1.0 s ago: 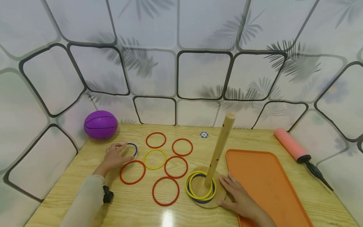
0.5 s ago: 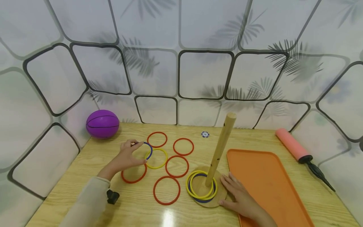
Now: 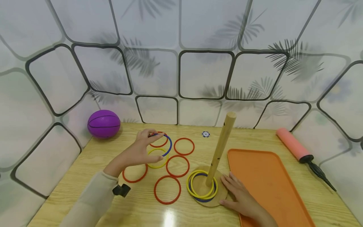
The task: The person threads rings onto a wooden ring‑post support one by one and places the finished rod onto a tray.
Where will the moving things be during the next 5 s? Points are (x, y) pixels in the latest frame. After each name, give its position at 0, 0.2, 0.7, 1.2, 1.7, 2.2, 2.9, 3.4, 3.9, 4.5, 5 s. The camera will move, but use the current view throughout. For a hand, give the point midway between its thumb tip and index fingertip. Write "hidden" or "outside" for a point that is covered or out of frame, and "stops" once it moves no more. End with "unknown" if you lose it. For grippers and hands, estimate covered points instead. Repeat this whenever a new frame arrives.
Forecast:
blue plastic ring: (159, 145) (164, 142) (183, 126) (210, 114) (224, 115) (223, 132) (213, 151) (208, 162) (207, 173) (202, 182) (201, 183)
left hand: (164, 145) (169, 142) (188, 126) (214, 114) (228, 115) (224, 131) (216, 149) (213, 161) (212, 172) (208, 180) (206, 182)

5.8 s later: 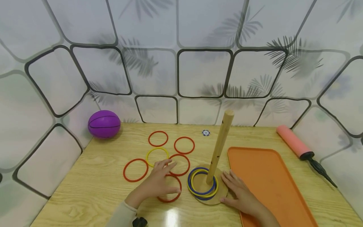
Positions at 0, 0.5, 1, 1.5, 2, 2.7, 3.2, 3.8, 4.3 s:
red plastic ring: (136, 170) (136, 170) (136, 170) (136, 171) (134, 171) (136, 163) (147, 155) (168, 142) (184, 125)
left hand: (178, 175) (139, 171) (137, 169) (137, 170) (134, 170) (137, 160) (149, 153) (167, 139) (182, 123)

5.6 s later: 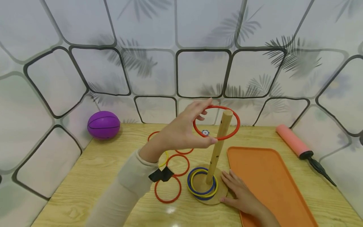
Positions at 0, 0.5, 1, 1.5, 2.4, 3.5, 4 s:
red plastic ring: (217, 123) (216, 140) (213, 160) (207, 176) (202, 181) stops
left hand: (214, 119) (214, 136) (211, 156) (207, 172) (201, 179) (177, 168) (158, 159)

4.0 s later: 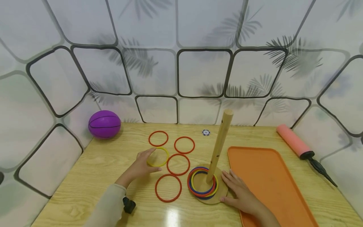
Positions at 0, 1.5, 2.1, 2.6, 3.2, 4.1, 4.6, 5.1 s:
yellow plastic ring: (158, 157) (155, 160) (151, 159) (158, 150) (177, 136) (212, 112) (218, 115) (215, 130)
left hand: (159, 158) (156, 158) (150, 157) (159, 149) (177, 134) (210, 110) (217, 113) (214, 127)

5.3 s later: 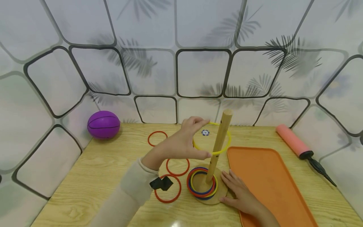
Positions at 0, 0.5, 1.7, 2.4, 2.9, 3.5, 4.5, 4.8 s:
yellow plastic ring: (212, 139) (204, 159) (202, 180) stops
red plastic ring: (168, 189) (168, 189) (168, 189) (168, 189) (168, 189) (168, 189) (165, 186) (163, 175)
left hand: (210, 136) (204, 157) (201, 179) (196, 179) (177, 182) (168, 186) (165, 183) (165, 172)

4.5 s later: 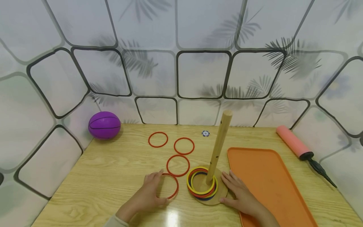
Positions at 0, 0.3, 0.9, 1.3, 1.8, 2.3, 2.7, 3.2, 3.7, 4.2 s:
red plastic ring: (165, 187) (164, 176) (175, 143) (189, 122) (210, 115) (223, 119) (223, 129) (215, 152) (210, 168) (206, 179)
left hand: (166, 183) (165, 172) (175, 140) (188, 119) (206, 110) (221, 114) (221, 124) (213, 147) (210, 164) (205, 176)

